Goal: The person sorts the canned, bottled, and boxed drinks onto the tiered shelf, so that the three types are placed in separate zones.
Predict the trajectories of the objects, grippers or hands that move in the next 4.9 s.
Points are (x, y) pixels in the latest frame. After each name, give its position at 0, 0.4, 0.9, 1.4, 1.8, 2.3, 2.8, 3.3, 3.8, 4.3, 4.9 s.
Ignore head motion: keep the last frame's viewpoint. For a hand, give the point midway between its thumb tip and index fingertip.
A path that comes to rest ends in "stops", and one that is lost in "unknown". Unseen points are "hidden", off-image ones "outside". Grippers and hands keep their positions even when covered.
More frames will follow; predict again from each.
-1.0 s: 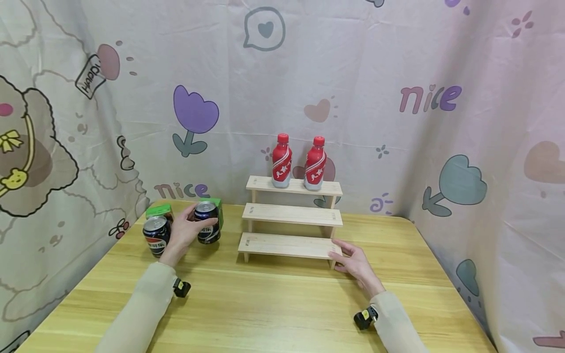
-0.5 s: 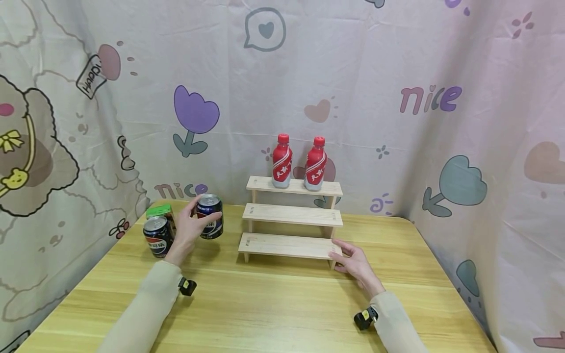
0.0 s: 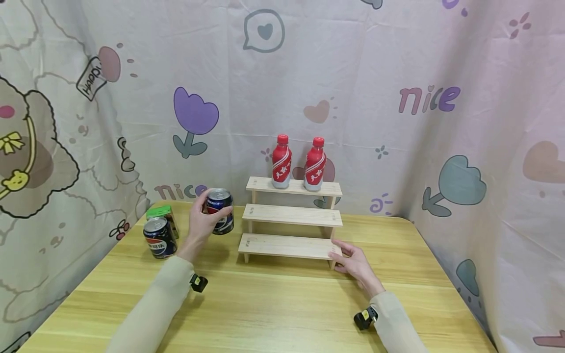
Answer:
blue Pepsi can: (221, 212) (233, 208) (244, 205) (258, 204) (269, 204) (281, 205) (291, 203) (301, 203) (304, 202) stops
left hand: (213, 199) (225, 196) (235, 194) (249, 194) (259, 194) (273, 194) (285, 194) (295, 192) (299, 191) stops

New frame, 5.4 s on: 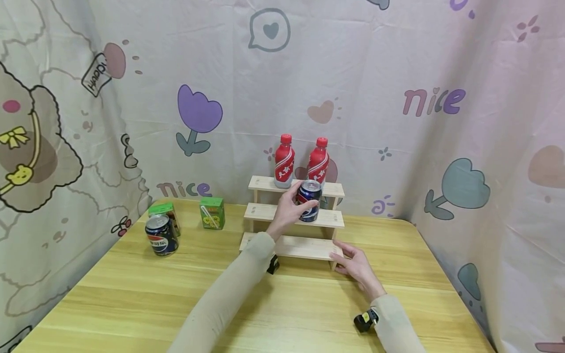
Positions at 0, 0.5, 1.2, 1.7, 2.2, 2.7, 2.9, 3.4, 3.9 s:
left hand: (303, 190) (295, 189) (266, 195) (247, 199) (226, 204) (202, 209) (191, 209) (159, 206) unknown

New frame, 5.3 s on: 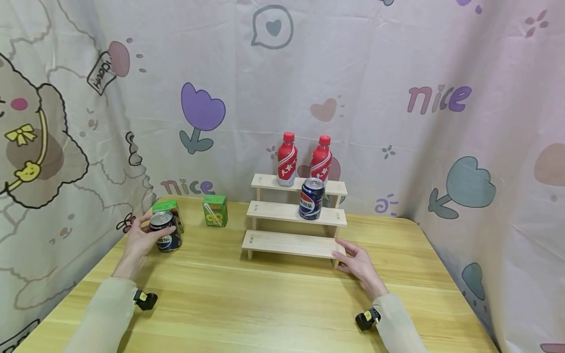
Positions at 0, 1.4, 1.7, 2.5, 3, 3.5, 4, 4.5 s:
blue Pepsi can: (165, 232) (178, 225) (187, 219) (214, 212) (229, 208) (247, 206) (263, 200) (273, 198)
left hand: (152, 221) (165, 213) (173, 208) (201, 201) (219, 198) (238, 196) (253, 190) (265, 186)

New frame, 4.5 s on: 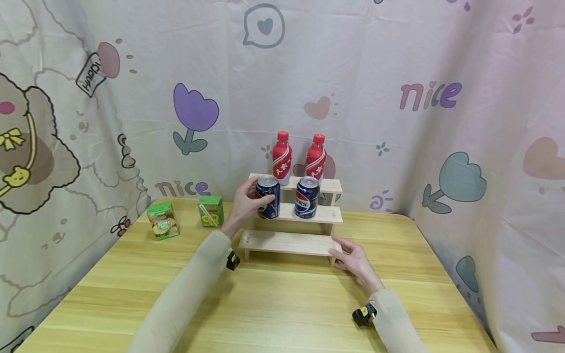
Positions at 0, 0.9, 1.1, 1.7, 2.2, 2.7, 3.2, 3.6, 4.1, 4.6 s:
blue Pepsi can: (268, 198) (281, 196) stops
left hand: (260, 186) (272, 184) (272, 184) (273, 184) (272, 184) (272, 184) (264, 181) (248, 182) (229, 189) (205, 195)

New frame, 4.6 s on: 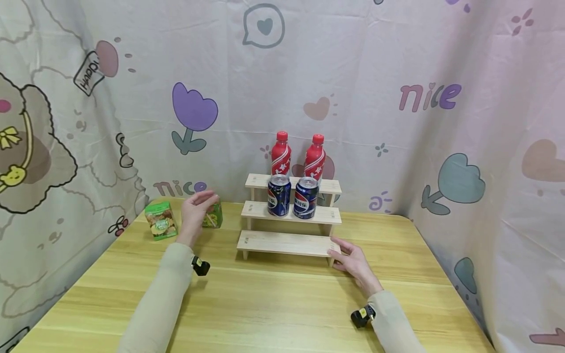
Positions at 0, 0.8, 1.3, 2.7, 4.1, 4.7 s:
green drink carton with straw: (213, 215) (213, 215) (212, 212) (216, 219) (231, 224) (249, 224)
left hand: (204, 195) (192, 197) (194, 199) (196, 209) (215, 213) (233, 215)

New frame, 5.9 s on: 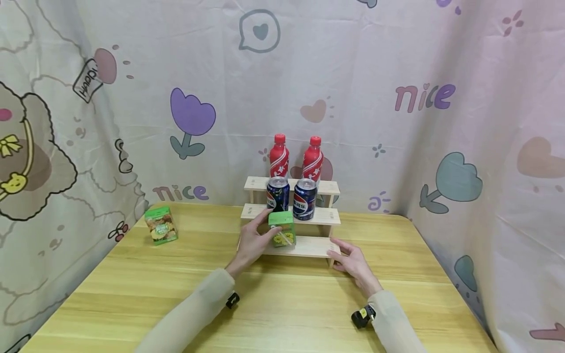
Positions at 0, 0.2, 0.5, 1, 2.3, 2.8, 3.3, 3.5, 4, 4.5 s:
green drink carton with straw: (282, 228) (286, 229) (292, 229) (298, 231) (305, 231) stops
left hand: (268, 220) (272, 219) (280, 220) (286, 221) (293, 220) (293, 221) (285, 219) (281, 219) (263, 215) (239, 215)

